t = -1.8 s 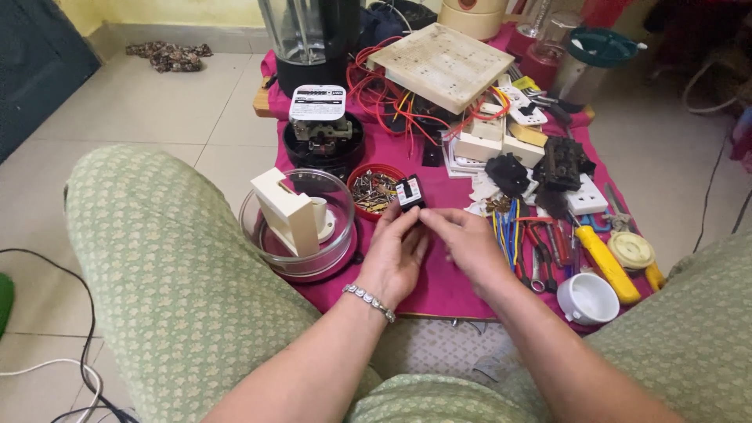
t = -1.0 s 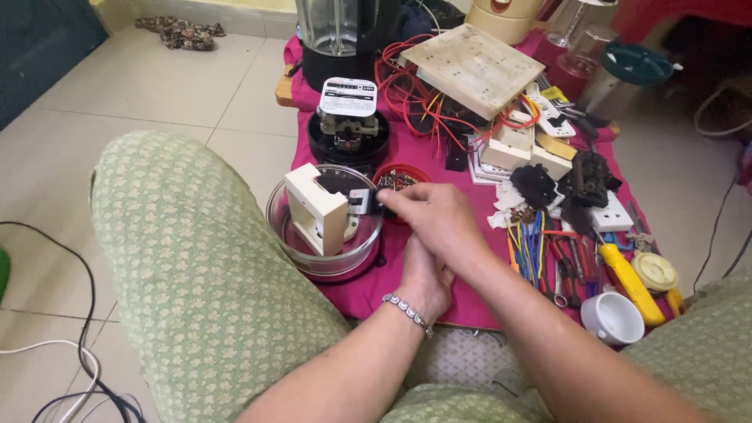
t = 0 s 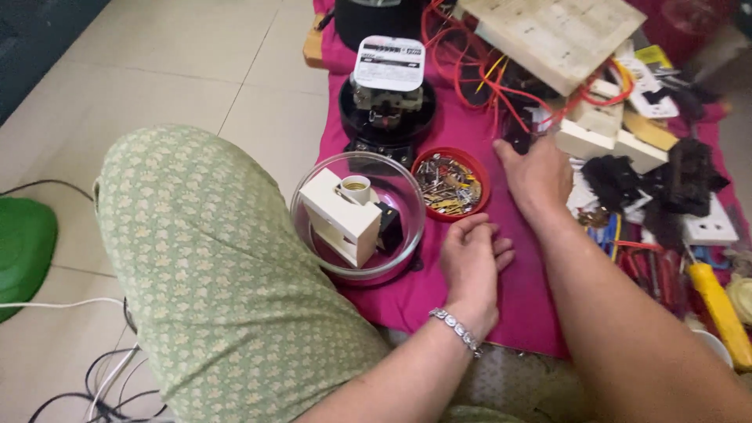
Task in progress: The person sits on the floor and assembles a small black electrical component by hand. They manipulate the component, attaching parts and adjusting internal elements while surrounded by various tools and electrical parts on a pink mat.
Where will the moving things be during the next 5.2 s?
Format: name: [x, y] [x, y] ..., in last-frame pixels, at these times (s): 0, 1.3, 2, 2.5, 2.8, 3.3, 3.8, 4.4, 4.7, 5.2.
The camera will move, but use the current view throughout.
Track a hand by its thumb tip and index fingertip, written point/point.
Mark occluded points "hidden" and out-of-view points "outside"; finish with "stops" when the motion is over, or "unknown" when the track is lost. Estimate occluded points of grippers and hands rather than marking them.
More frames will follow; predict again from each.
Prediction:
black switch block with lever: [517, 132] [521, 260] [537, 263] [542, 263] [515, 263] [510, 263] [514, 260] [522, 256] [512, 255] [508, 259]
small grey cleaning wad: hidden hidden [559, 255] [568, 249] [527, 257] [520, 259] [529, 258] [546, 255] [521, 263] [524, 259]
left hand: [489, 231]/[485, 218] [535, 270]/[506, 239] [560, 288]/[526, 238] [565, 295]/[532, 242] [548, 289]/[522, 243] [545, 285]/[523, 245] [547, 286]/[521, 243] [544, 284]/[521, 236] [540, 279]/[522, 237] [541, 287]/[527, 244]
right hand: [501, 146]/[530, 146] [596, 276]/[587, 249] [570, 262]/[558, 242] [568, 261]/[571, 245] [536, 269]/[535, 257] [529, 273]/[524, 259] [540, 272]/[538, 260] [561, 270]/[555, 257] [534, 276]/[529, 263] [534, 274]/[532, 262]

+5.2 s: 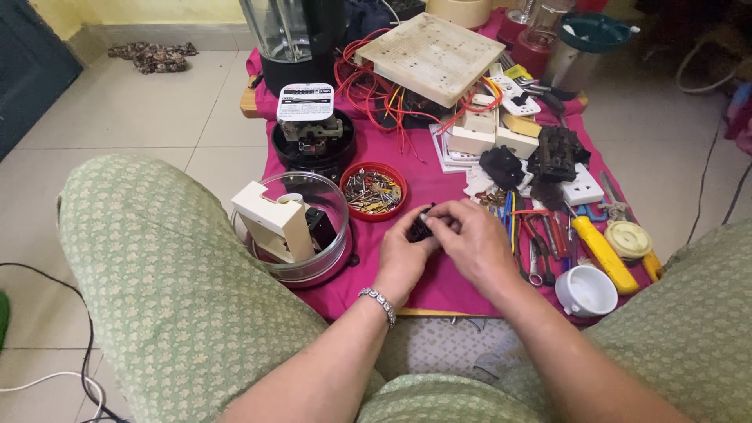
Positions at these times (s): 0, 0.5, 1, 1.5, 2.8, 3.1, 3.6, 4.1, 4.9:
black switch block with lever: [421, 227] [420, 219] [420, 219] [427, 225] [422, 212] [441, 224] [443, 223] [443, 221] [430, 216]
small grey cleaning wad: [423, 217] [425, 217] [433, 211] [435, 208] [417, 217] [451, 196] [455, 197] [459, 193] [427, 213]
left hand: [448, 242]/[432, 211] [438, 230]/[418, 205] [438, 224]/[417, 208] [419, 206]/[413, 214] [408, 200]/[411, 209] [430, 208]/[430, 211] [428, 208]/[435, 225] [424, 205]/[437, 227] [409, 200]/[424, 224]
right hand: [432, 227]/[430, 219] [431, 226]/[432, 220] [444, 220]/[440, 213] [444, 218]/[442, 210] [427, 226]/[424, 219] [458, 206]/[458, 200] [462, 207]/[462, 202] [468, 205]/[468, 200] [435, 224]/[433, 216]

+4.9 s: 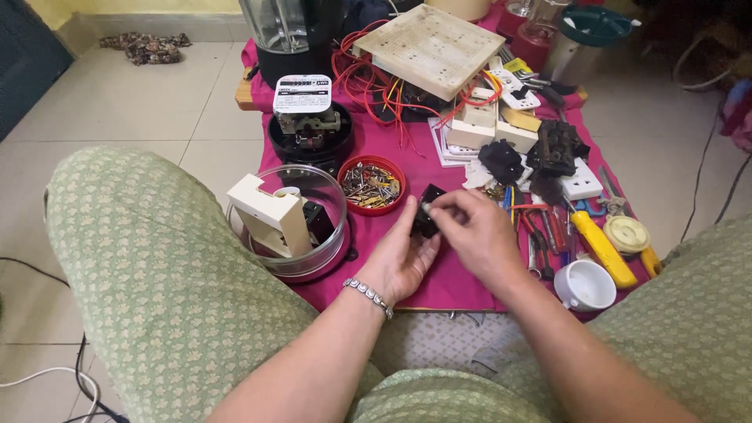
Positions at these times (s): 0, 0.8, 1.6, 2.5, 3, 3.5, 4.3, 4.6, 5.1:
small grey cleaning wad: [427, 207] [451, 195] [455, 200] [444, 205] hidden hidden [449, 205] stops
left hand: [408, 193]/[423, 218] [443, 232]/[437, 195] [445, 239]/[440, 202] [438, 238]/[438, 208] [433, 230]/[429, 201] [435, 233]/[431, 204] [437, 236]/[438, 207] [434, 235]/[433, 206] [437, 239]/[439, 209]
right hand: [435, 218]/[432, 210] [461, 205]/[457, 195] [463, 208]/[462, 204] [449, 213]/[448, 206] [445, 217]/[445, 212] [447, 212]/[450, 204] [449, 211]/[451, 202] [454, 211]/[453, 199] [451, 211]/[448, 204]

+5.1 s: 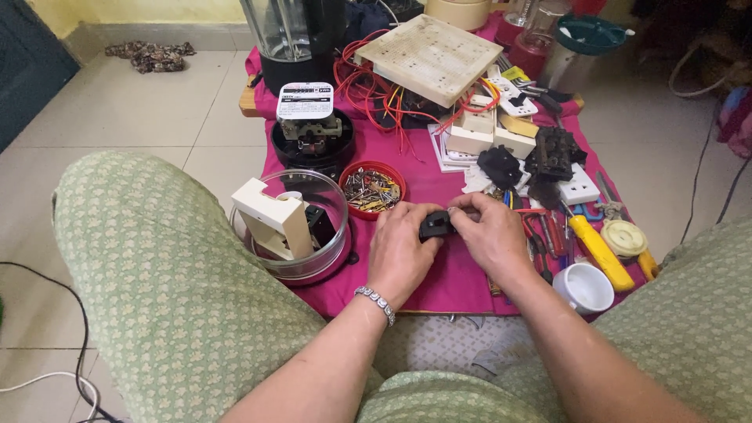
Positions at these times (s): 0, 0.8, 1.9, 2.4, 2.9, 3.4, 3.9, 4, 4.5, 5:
small grey cleaning wad: [450, 213] [454, 206] [453, 204] [442, 220] [432, 221] [447, 212] [452, 211] [454, 213] [448, 213] [429, 219]
left hand: [438, 242]/[440, 212] [441, 244]/[445, 213] [449, 234]/[450, 214] [451, 253]/[437, 219] [450, 245]/[435, 220] [449, 251]/[435, 217] [448, 255]/[429, 195] [447, 257]/[431, 195] [448, 255]/[423, 188] [449, 248]/[424, 188]
right hand: [452, 215]/[449, 208] [456, 212]/[456, 200] [458, 206]/[461, 196] [448, 223]/[449, 215] [438, 230]/[439, 224] [452, 223]/[453, 216] [457, 219]/[459, 213] [456, 219]/[458, 215] [453, 220]/[455, 216] [437, 224]/[435, 220]

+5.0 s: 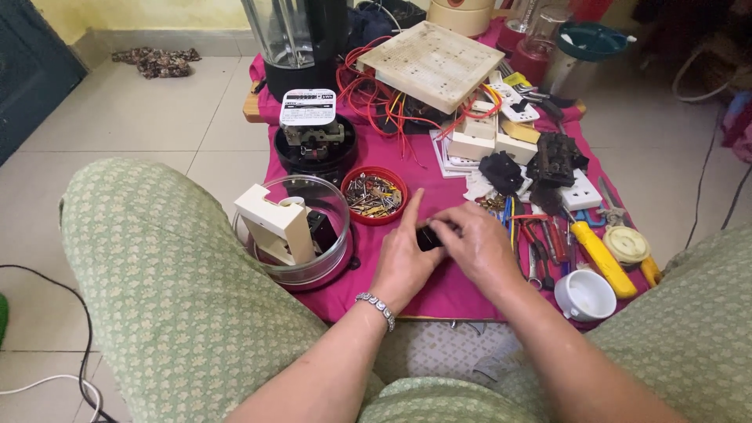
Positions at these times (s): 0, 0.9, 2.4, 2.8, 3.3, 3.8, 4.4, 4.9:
black switch block with lever: [431, 237] [422, 221] [428, 223] [431, 223] [438, 230] [429, 226] [445, 234] [441, 232]
small grey cleaning wad: [429, 222] [437, 215] [440, 212] [445, 210] [448, 213] [440, 213] hidden hidden
left hand: [449, 251]/[423, 191] [436, 234]/[422, 203] [445, 239]/[429, 211] [446, 242]/[433, 212] [446, 249]/[442, 214] [445, 245]/[433, 214] [450, 254]/[451, 216] [448, 251]/[446, 213]
right hand: [436, 227]/[435, 223] [444, 225]/[443, 221] [445, 217]/[442, 208] [451, 217]/[448, 211] [452, 218]/[453, 216] [447, 220]/[445, 215] [460, 218]/[463, 219] [461, 217]/[463, 219]

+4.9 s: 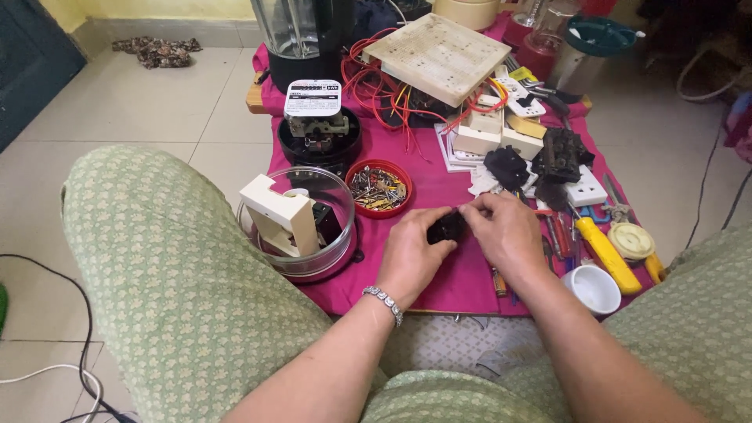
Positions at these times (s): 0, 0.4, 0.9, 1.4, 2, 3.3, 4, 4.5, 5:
black switch block with lever: [445, 228] [436, 224] [447, 230] [428, 219] [426, 218] [434, 217] stops
small grey cleaning wad: hidden hidden hidden [434, 213] [439, 213] [453, 209] hidden hidden hidden
left hand: [452, 247]/[451, 209] [448, 243]/[439, 210] [452, 250]/[452, 212] [444, 233]/[433, 210] [443, 233]/[426, 211] [448, 235]/[434, 205] [450, 232]/[437, 201] [454, 233]/[441, 205] [437, 199]/[425, 193]
right hand: [465, 213]/[468, 215] [451, 217]/[451, 213] [458, 210]/[461, 210] [441, 220]/[440, 214] [444, 220]/[443, 214] [459, 216]/[459, 214] [458, 210]/[461, 207] stops

